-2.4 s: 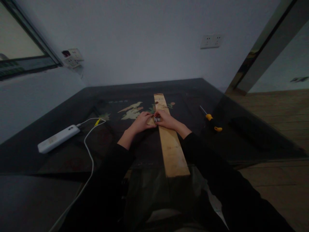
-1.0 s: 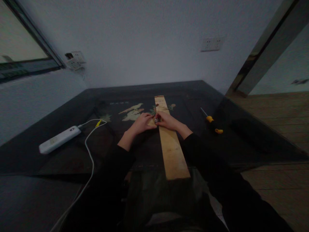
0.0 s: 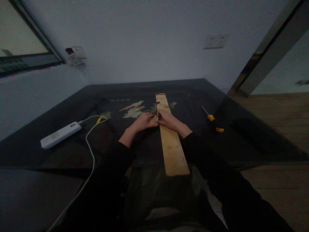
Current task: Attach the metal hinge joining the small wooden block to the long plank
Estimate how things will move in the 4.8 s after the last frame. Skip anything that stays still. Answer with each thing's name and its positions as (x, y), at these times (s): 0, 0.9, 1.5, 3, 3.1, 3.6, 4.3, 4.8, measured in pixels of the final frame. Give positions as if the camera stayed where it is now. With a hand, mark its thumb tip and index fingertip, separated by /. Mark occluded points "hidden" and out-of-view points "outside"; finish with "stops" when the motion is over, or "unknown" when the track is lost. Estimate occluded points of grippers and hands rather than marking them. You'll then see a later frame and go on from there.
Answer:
small wooden block: (152, 121) (152, 120) (152, 121) (149, 121) (146, 121) (142, 123) stops
left hand: (158, 126)/(157, 116) (158, 126)/(157, 116) (158, 127)/(158, 116) (153, 127)/(152, 117) (151, 126)/(149, 117) (151, 115)/(151, 114) (159, 119)/(159, 113) (160, 118)/(159, 113)

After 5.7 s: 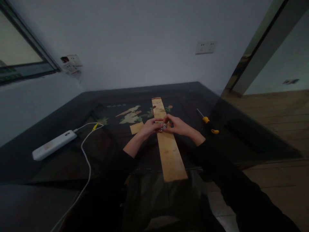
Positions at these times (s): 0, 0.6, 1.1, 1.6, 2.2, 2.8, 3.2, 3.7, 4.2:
right hand: (164, 130)/(164, 123) (164, 132)/(163, 125) (164, 132)/(163, 126) (164, 133)/(163, 126) (164, 133)/(163, 127) (169, 132)/(167, 132) (165, 133)/(164, 132) (164, 134)/(165, 132) (164, 131)/(165, 129)

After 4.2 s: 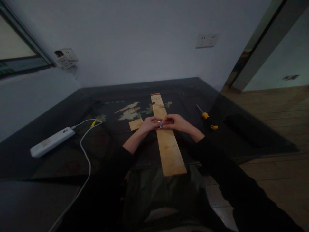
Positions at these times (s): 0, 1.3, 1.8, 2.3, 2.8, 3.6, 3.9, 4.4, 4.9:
right hand: (163, 127)/(164, 125) (163, 127)/(162, 126) (168, 118)/(165, 116) (163, 122)/(163, 121) (163, 120)/(163, 119) (167, 113)/(167, 116) (166, 115)/(164, 116) (160, 122)/(159, 121) (160, 121)/(158, 122)

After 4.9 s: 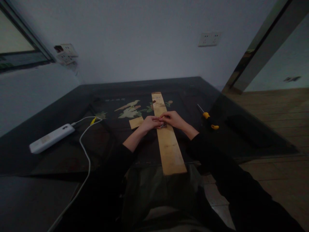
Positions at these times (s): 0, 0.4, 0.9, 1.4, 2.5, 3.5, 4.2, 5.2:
small wooden block: (137, 122) (137, 122) (137, 122) (137, 122) (137, 122) (137, 122) (137, 122) (130, 126)
small metal hinge: (163, 124) (163, 123) (163, 123) (164, 121) (162, 121) (123, 113) (121, 116) (120, 116)
left hand: (164, 124)/(164, 121) (165, 124)/(164, 122) (165, 123)/(164, 120) (164, 121)/(162, 117) (162, 120)/(162, 119) (125, 110)/(125, 108) (122, 116)/(123, 114) (137, 131)/(136, 128)
right hand: (161, 120)/(159, 120) (161, 121)/(160, 121) (166, 109)/(167, 114) (164, 115)/(165, 117) (161, 124)/(161, 123) (165, 115)/(168, 119) (165, 117)/(166, 119) (168, 120)/(166, 119)

